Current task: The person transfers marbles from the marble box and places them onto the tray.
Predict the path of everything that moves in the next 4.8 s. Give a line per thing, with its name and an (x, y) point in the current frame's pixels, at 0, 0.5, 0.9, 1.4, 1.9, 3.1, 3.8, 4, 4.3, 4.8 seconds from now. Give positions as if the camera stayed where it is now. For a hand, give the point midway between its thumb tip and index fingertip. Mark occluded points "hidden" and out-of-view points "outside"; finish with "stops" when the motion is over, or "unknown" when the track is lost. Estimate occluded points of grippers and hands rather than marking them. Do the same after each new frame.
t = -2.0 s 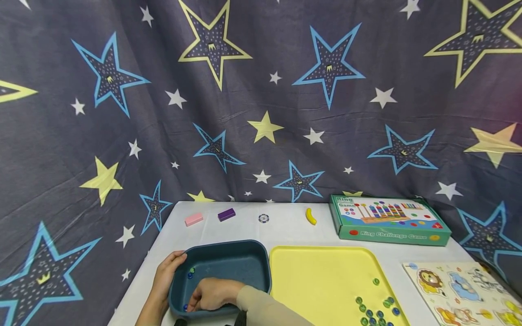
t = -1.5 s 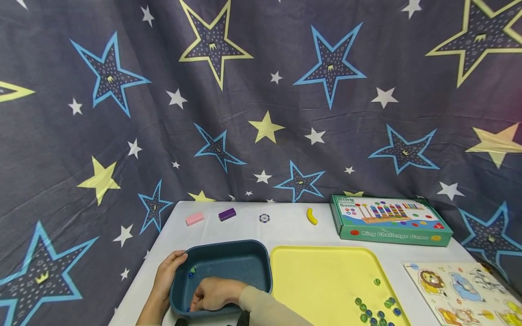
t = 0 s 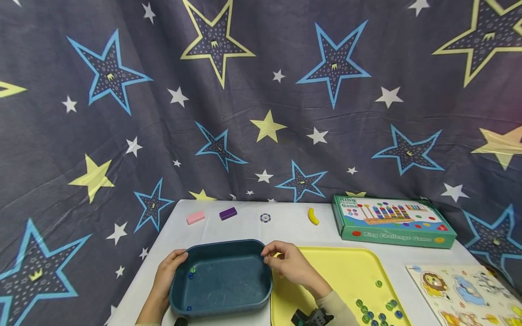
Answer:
blue glass marble: (264, 257) (286, 255) (290, 264) (291, 266) stops
right hand: (271, 259) (292, 256) (299, 265) (298, 265) (293, 256) (212, 298) (200, 314) (198, 312) (193, 311) (195, 309)

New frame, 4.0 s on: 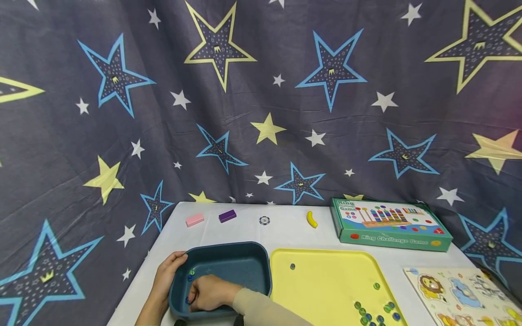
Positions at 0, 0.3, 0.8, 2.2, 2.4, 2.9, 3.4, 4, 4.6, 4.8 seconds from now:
green glass marble: (192, 272) (192, 272) (192, 272) (192, 272) (192, 272) (187, 292) (187, 297) (195, 284) (266, 253) (286, 257)
right hand: (196, 310) (191, 309) (193, 307) (192, 309) (196, 296) (195, 299) (192, 304) (200, 290) (269, 255) (290, 259)

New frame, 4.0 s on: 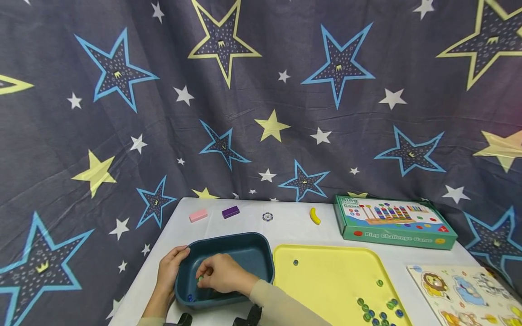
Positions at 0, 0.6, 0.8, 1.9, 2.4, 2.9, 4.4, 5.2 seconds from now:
green glass marble: (200, 279) (270, 249) (289, 254) (310, 266) (320, 276) stops
dark blue glass marble: (190, 299) (190, 299) (190, 299) (190, 299) (190, 299) (190, 299) (190, 301) (260, 253)
right hand: (204, 285) (273, 251) (293, 256) (307, 257) (237, 267) (202, 297) (197, 307) (269, 254)

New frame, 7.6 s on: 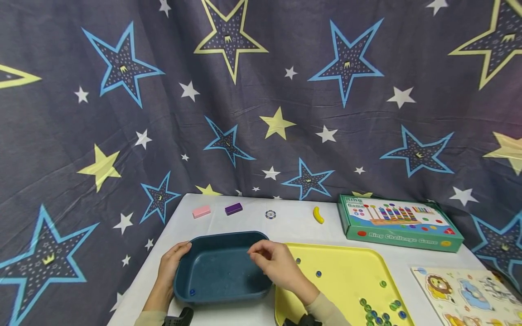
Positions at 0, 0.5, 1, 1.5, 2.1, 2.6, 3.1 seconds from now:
dark blue glass marble: (193, 292) (193, 292) (197, 290) (190, 293) (190, 291) (249, 251) (298, 243)
right hand: (257, 255) (210, 289) (202, 292) (197, 298) (198, 293) (256, 252) (305, 244)

